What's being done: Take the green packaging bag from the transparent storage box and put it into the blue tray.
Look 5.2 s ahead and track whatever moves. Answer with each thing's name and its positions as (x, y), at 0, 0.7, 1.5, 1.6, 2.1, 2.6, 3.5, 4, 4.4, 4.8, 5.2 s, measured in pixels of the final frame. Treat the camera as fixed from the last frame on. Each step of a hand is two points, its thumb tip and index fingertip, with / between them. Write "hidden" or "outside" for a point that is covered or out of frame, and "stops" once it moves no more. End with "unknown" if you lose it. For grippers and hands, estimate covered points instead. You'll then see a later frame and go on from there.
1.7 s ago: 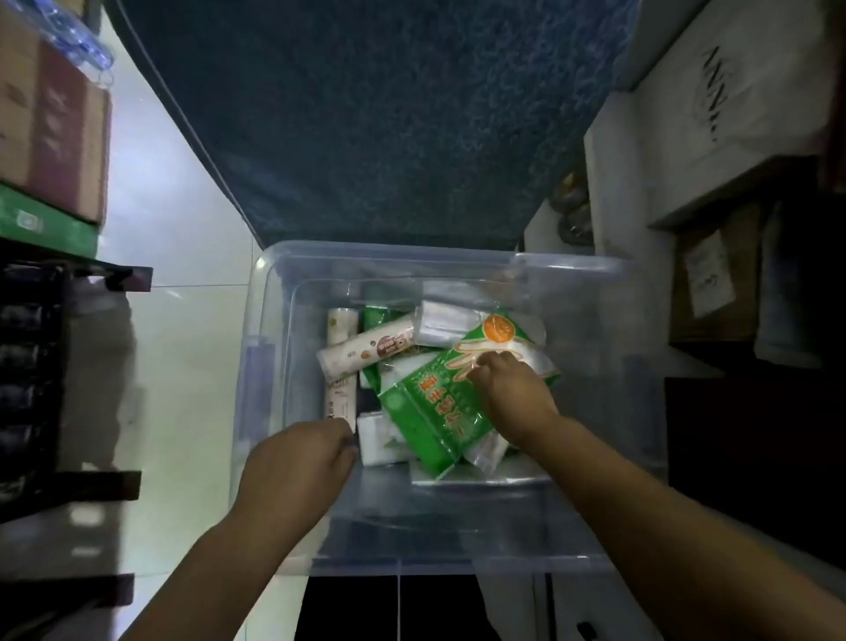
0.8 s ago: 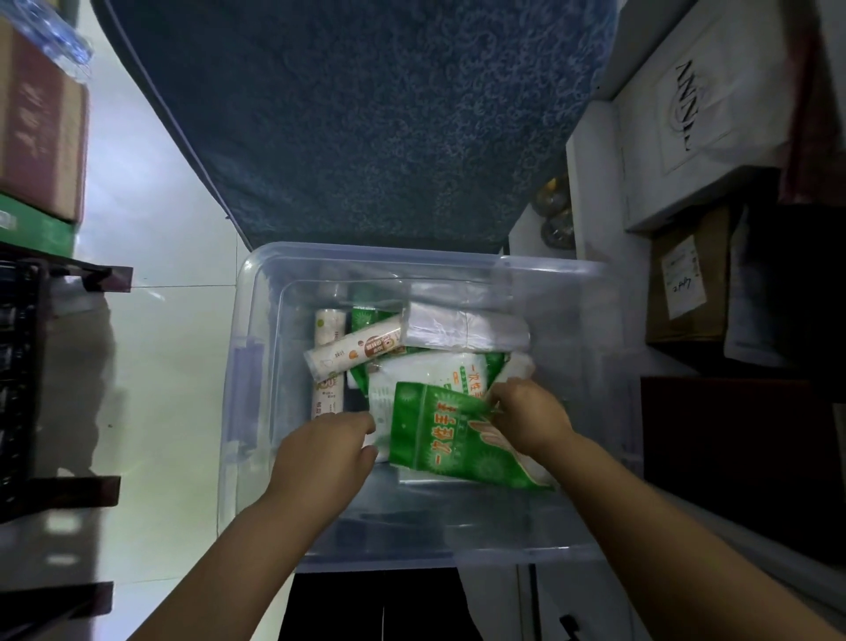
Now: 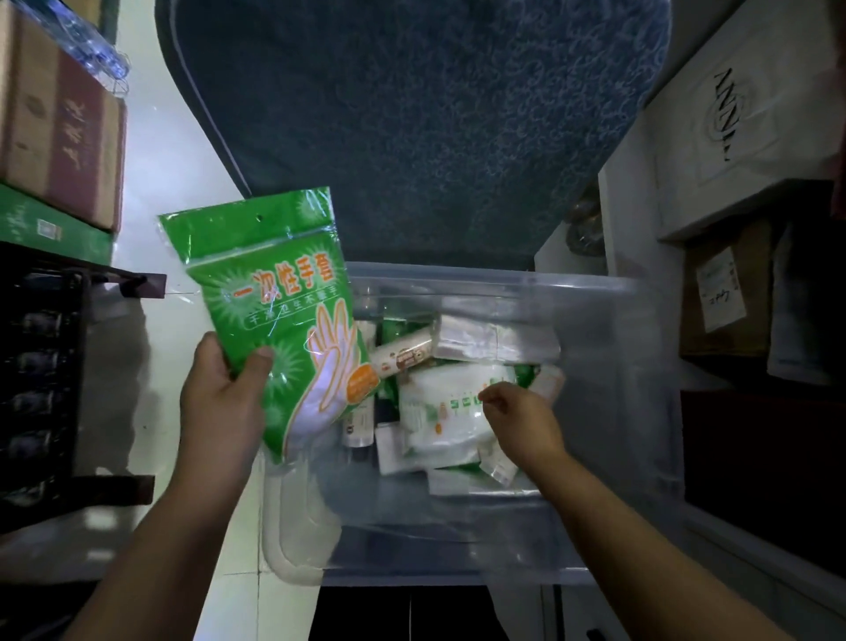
green disposable glove pack: (280, 317) (301, 326) (412, 354) (426, 261) hidden hidden hidden hidden hidden hidden hidden
green disposable glove pack: (456, 404) (456, 435) (583, 359) (589, 378) outside hidden hidden hidden hidden hidden hidden
left hand: (264, 343)/(264, 337) (272, 354)/(272, 344) (432, 324)/(468, 306) (462, 274)/(538, 322) unknown
right hand: (491, 402)/(480, 393) (477, 413)/(478, 410) (785, 453)/outside (775, 459)/outside outside unknown

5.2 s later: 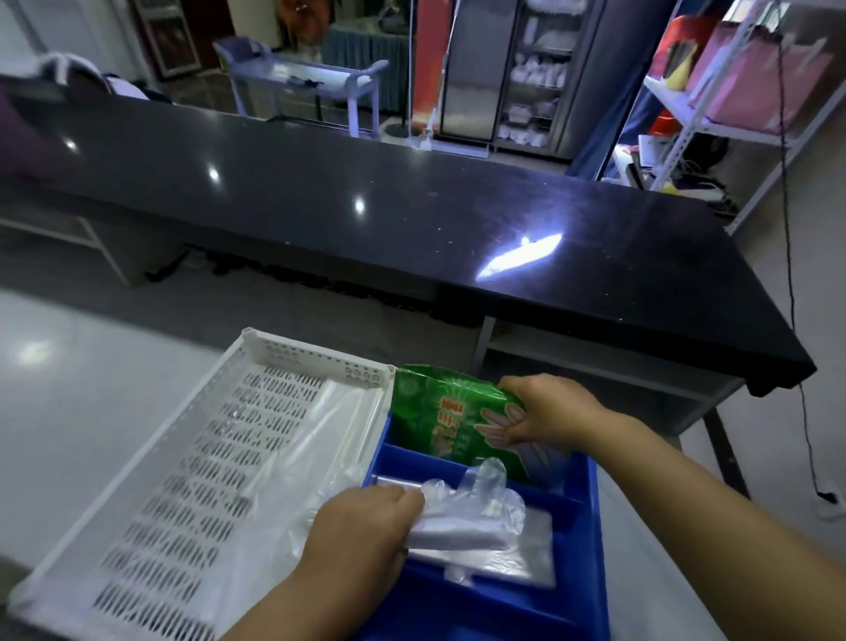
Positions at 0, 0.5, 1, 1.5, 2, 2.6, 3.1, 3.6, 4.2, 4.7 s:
green disposable glove pack: (469, 423) (479, 417) (501, 399) (501, 399) (501, 399) (501, 399) (501, 399) (501, 399) (507, 410) (503, 408)
folded clear plastic gloves: (456, 515) (451, 477) (497, 443) (493, 422) (485, 425) (493, 455) (487, 455) (489, 456) stops
left hand: (371, 581)/(393, 546) (377, 541)/(394, 510) (450, 468)/(457, 446) (442, 426)/(453, 367) (441, 431)/(451, 382) (455, 441)/(467, 439) (472, 472)/(478, 424) (464, 436)/(471, 432) (482, 396)/(484, 373) (450, 386)/(454, 371)
right hand: (496, 440)/(500, 406) (509, 375)/(503, 354) (510, 446)/(503, 442) (527, 460)/(529, 450) (526, 445)/(521, 440) (522, 456)/(510, 413) (520, 449)/(507, 443) (511, 463)/(506, 441) (545, 396)/(543, 370) (549, 391)/(546, 377)

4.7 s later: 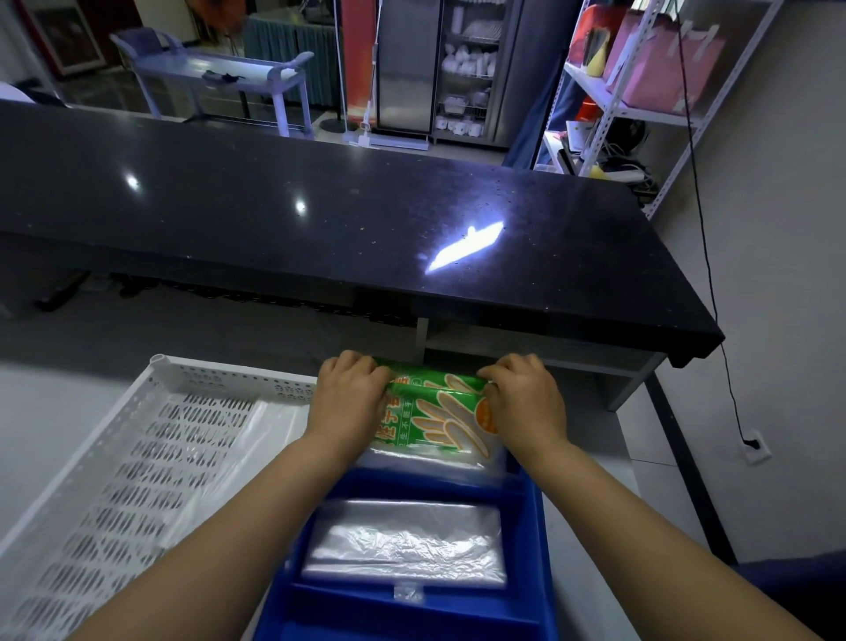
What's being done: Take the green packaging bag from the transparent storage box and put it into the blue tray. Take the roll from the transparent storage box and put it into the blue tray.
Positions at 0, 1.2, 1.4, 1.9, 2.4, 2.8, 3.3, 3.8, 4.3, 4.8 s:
right hand: (485, 387)/(481, 372) outside outside outside outside outside outside outside outside outside

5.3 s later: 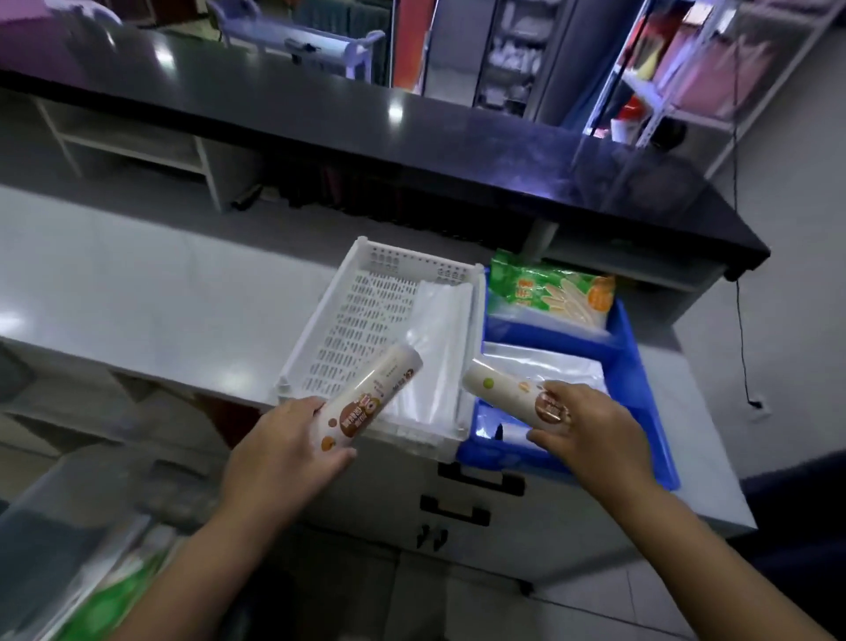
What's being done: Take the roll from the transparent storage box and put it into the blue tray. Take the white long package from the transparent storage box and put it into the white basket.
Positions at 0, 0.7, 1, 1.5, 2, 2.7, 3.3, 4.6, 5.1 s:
white roll with printed label: (518, 395) (596, 396) (593, 389) (656, 365) (656, 365) (656, 365) hidden hidden hidden
white roll with printed label: (366, 397) (444, 385) (449, 374) (438, 349) (496, 353) (604, 440) (554, 433) hidden hidden
cling film roll with cardboard core: (516, 431) (516, 431) (516, 431) (579, 438) (626, 397) (764, 407) (600, 412) hidden hidden
left hand: (357, 448)/(335, 408) (452, 433)/(421, 391) (448, 421)/(422, 375) (426, 398)/(409, 351) (476, 394)/(469, 352) (573, 453)/(572, 412) (502, 365)/(499, 362) outside outside
right hand: (531, 446)/(545, 399) (574, 422)/(565, 395) (568, 417)/(556, 400) (511, 426)/(508, 422) (598, 413)/(637, 357) (735, 387)/(789, 372) (559, 425)/(562, 363) (186, 509)/(177, 505) (86, 588)/(72, 595)

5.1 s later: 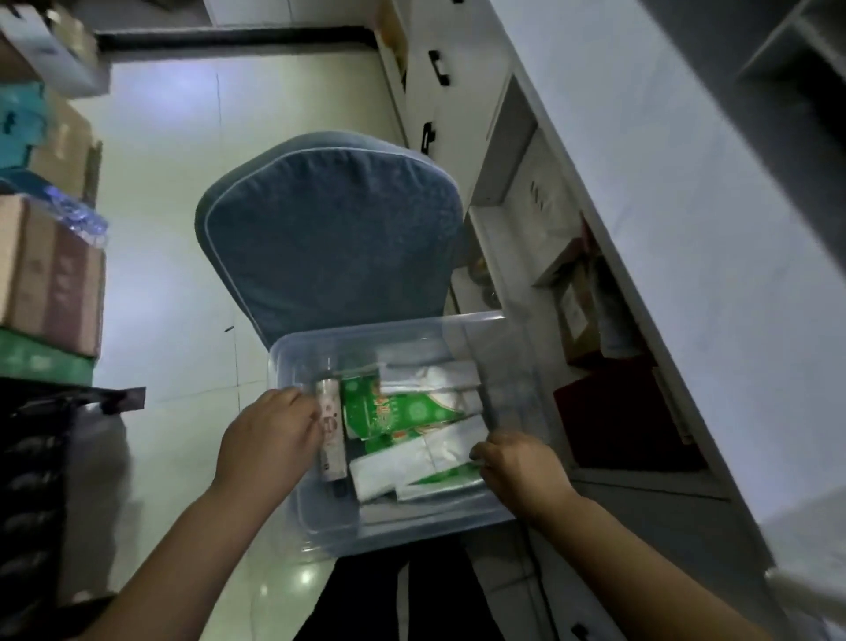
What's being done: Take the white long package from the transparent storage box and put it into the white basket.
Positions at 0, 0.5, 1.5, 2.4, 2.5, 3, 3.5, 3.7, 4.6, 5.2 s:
long white banded bag bundle: (419, 459) (418, 455) (356, 401) (280, 419) (283, 420) (281, 418) (283, 412) (286, 413) (359, 392) (760, 507)
long white banded bag bundle: hidden (464, 398) (464, 398) (464, 398) (464, 398) (464, 398) (404, 403) (409, 395) (501, 387) outside
green disposable glove pack: (399, 410) (399, 410) (399, 410) (402, 414) (411, 433) (430, 457) stops
left hand: (308, 430)/(309, 431) (345, 427)/(343, 427) (368, 410)/(339, 401) (279, 398)/(274, 400) (279, 397)/(275, 401) (282, 396)/(274, 400) (287, 396)/(278, 400) (286, 395)/(276, 400) (363, 363)/(353, 359) outside
right hand: (493, 483)/(481, 472) (430, 452)/(423, 438) (382, 414)/(382, 409) (425, 424)/(411, 412) (425, 439)/(412, 429) (400, 436)/(395, 426) (415, 420)/(395, 395) (428, 420)/(416, 393) (520, 402)/(527, 405) outside

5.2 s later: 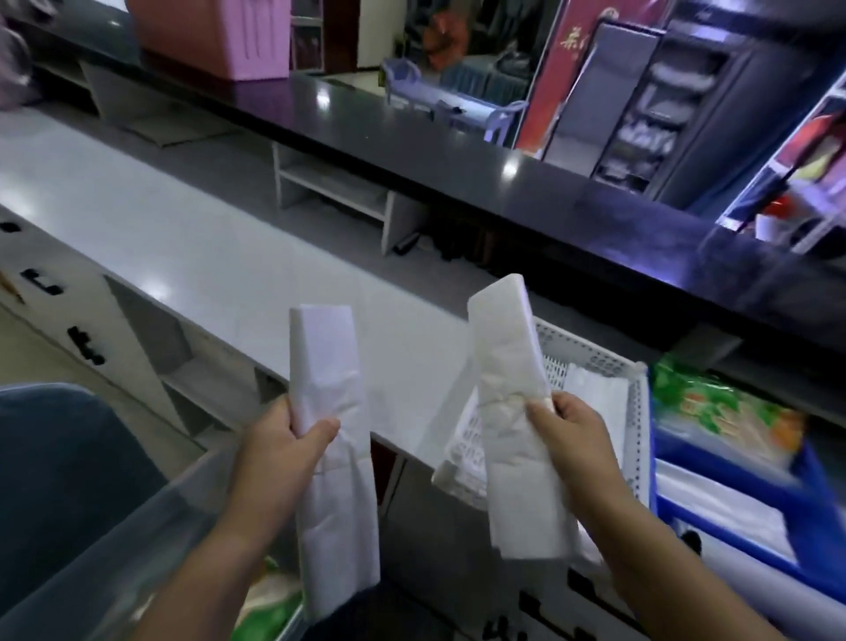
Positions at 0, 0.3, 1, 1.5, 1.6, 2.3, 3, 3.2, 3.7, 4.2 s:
long white banded bag bundle: (333, 456) (570, 413) (724, 349) (683, 321) (667, 308) (614, 286) (580, 359) (572, 360) (602, 313) (602, 313)
long white banded bag bundle: (521, 416) (562, 394) (618, 362) stops
loose white plastic bags: (599, 410) (599, 410) (599, 410) (599, 410) (599, 410) (596, 443) (629, 439) (625, 437) (551, 419) (547, 406)
left hand: (333, 416)/(326, 424) (419, 393)/(417, 388) (519, 348)/(510, 351) (562, 348)/(551, 322) (570, 360)/(562, 351) (521, 342)/(516, 340) (563, 426)/(568, 398) (545, 430)/(556, 419) (486, 345)/(499, 343) (551, 457)/(566, 436)
right hand: (528, 399)/(522, 410) (556, 385)/(559, 386) (542, 380)/(539, 366) (586, 360)/(581, 349) (579, 349)/(576, 337) (579, 444)/(558, 427) (626, 456)/(627, 453) (627, 444)/(622, 446) (543, 417)/(541, 417) (544, 411)/(528, 376)

